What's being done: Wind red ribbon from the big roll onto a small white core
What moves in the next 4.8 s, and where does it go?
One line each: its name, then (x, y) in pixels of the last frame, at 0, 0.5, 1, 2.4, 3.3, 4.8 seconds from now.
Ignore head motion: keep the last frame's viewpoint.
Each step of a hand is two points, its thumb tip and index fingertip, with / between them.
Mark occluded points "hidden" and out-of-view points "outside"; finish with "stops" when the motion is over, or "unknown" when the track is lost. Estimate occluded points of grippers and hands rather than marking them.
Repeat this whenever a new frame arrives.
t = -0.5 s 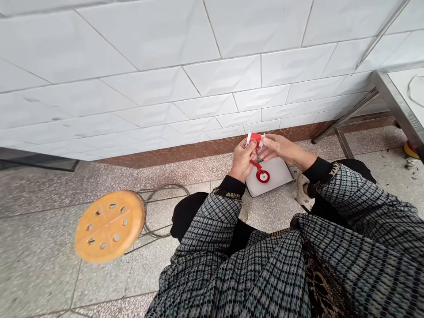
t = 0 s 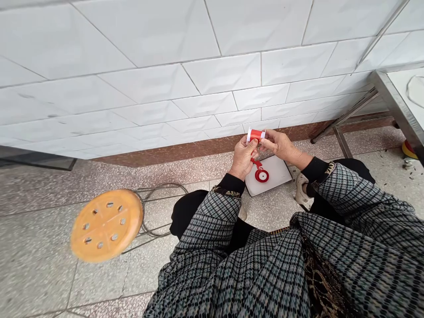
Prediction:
left hand: (259, 138)/(254, 144) (261, 140)/(256, 140) (262, 141)/(257, 136) (261, 141)/(256, 143) (264, 143)/(258, 139) (259, 142)/(251, 154)
right hand: (256, 140)/(260, 142) (258, 131)/(259, 144) (256, 135)/(259, 139) (256, 138)/(259, 143) (261, 134)/(260, 143) (261, 150)/(255, 134)

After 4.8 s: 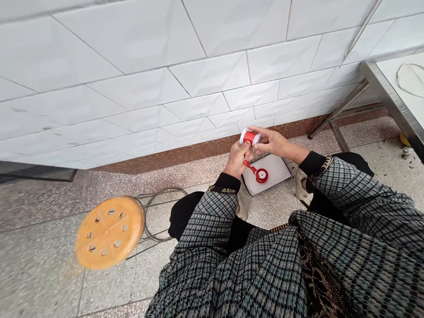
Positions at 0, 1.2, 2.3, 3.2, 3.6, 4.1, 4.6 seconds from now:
small white spool with red ribbon: (250, 138) (252, 132) (256, 134) (256, 133) (258, 135) (253, 135) (256, 132)
left hand: (250, 140)/(245, 152) (252, 135)/(248, 147) (257, 138)/(258, 145) (256, 135)/(259, 147) (260, 139)/(256, 135) (254, 135)/(251, 140) (257, 135)/(254, 145)
right hand: (255, 148)/(247, 132) (252, 139)/(256, 131) (258, 137)/(258, 136) (259, 129)/(258, 136) (262, 130)/(260, 135) (255, 141)/(256, 133) (257, 131)/(259, 136)

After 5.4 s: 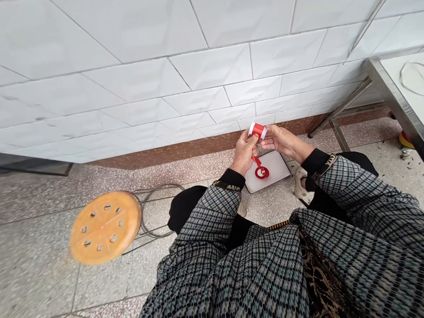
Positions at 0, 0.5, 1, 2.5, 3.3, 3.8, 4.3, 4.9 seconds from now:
small white spool with red ribbon: (258, 131) (254, 133) (263, 162) (261, 162) (264, 161) (265, 163) (266, 162) (269, 168)
red ribbon: (256, 161) (258, 165) (263, 193) stops
left hand: (260, 132)/(255, 135) (255, 131)/(252, 144) (269, 169)/(260, 159) (263, 165)/(260, 176) (265, 166)/(258, 177) (268, 170)/(258, 178) (264, 168)/(259, 175) (270, 179)/(264, 157)
right hand: (263, 128)/(259, 133) (256, 144)/(257, 131) (265, 152)/(265, 166) (259, 163)/(262, 164) (263, 161)/(266, 162) (265, 157)/(267, 164) (269, 154)/(270, 161) (270, 157)/(266, 170)

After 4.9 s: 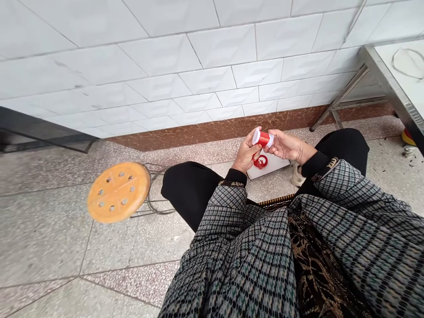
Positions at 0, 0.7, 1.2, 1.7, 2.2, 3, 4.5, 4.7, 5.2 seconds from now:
small white spool with red ribbon: (263, 139) (258, 133) (261, 130) (263, 132) (260, 136) (260, 134) (263, 133) (263, 134) (263, 139)
left hand: (262, 144)/(260, 129) (258, 133)/(257, 141) (260, 135)/(258, 144) (263, 137)/(260, 142) (261, 137)/(258, 139) (262, 136)/(258, 138) (262, 137)/(257, 144) (262, 137)/(257, 139) (263, 138)/(260, 137)
right hand: (266, 130)/(261, 141) (260, 142)/(260, 134) (263, 127)/(264, 133) (268, 127)/(264, 133) (261, 134)/(261, 139) (262, 128)/(263, 136) (268, 129)/(265, 133) (269, 130)/(265, 134) (266, 129)/(264, 144)

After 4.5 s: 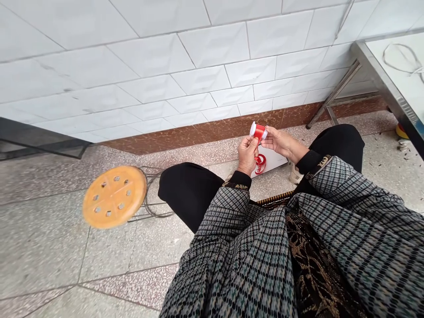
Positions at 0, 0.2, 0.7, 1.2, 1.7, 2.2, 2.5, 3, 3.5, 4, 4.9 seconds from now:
left hand: (258, 135)/(253, 143) (258, 136)/(253, 137) (258, 137)/(256, 136) (252, 132)/(252, 142) (258, 134)/(254, 142) (258, 135)/(260, 143) (261, 138)/(262, 148) (260, 140)/(264, 149) (262, 138)/(265, 149) (262, 141)/(258, 134) (258, 135)/(255, 142)
right hand: (264, 128)/(260, 132) (264, 128)/(261, 133) (261, 127)/(260, 142) (256, 143)/(258, 133) (260, 133)/(264, 132) (261, 126)/(264, 133) (262, 128)/(263, 136) (262, 130)/(263, 134) (265, 128)/(264, 134) (265, 130)/(262, 143) (261, 132)/(262, 133)

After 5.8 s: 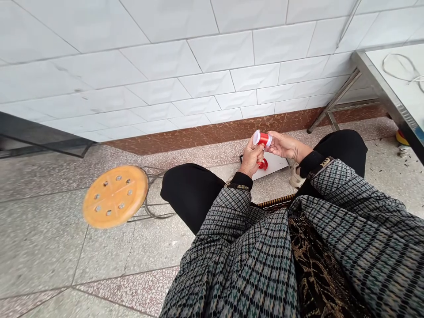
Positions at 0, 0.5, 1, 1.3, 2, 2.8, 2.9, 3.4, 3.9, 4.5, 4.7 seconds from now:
left hand: (266, 142)/(261, 135) (259, 137)/(257, 146) (257, 135)/(258, 145) (257, 136)/(258, 147) (264, 140)/(261, 147) (265, 141)/(262, 141) (263, 141)/(262, 143) (258, 136)/(258, 148) (262, 138)/(260, 147) stops
right hand: (265, 130)/(263, 140) (257, 144)/(264, 148) (261, 146)/(258, 133) (263, 140)/(261, 133) (266, 132)/(265, 137) (268, 135)/(265, 141) (266, 134)/(264, 142) (262, 145)/(265, 141) (265, 137)/(266, 137) (262, 136)/(263, 139) (262, 134)/(263, 141)

